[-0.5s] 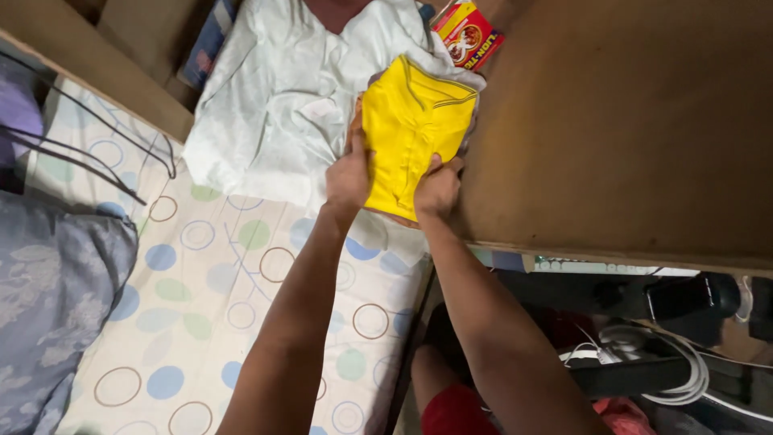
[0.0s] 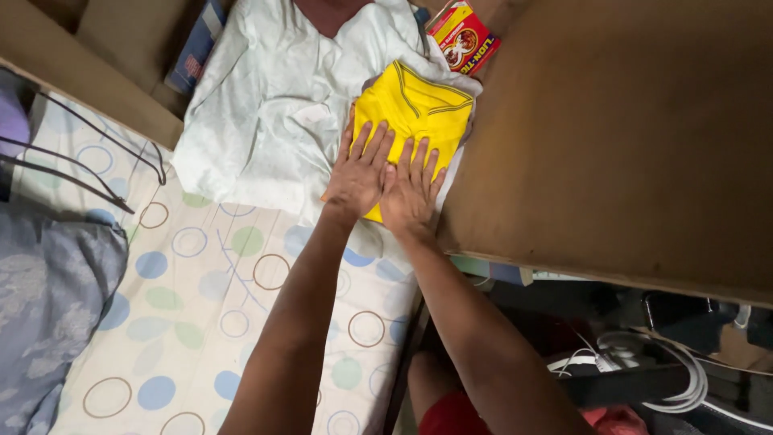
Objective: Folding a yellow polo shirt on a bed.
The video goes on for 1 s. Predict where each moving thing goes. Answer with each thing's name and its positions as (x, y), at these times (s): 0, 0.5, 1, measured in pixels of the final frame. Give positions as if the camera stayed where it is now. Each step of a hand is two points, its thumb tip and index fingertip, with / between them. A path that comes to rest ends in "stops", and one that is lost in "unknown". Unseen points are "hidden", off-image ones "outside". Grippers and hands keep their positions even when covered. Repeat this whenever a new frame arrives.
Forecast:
folded yellow polo shirt: (405, 133) (403, 133) (384, 130)
left hand: (390, 167)/(388, 131) (385, 165)/(385, 134) (283, 195)/(268, 168)
right hand: (388, 168)/(412, 141) (385, 163)/(405, 140) (298, 179)/(310, 150)

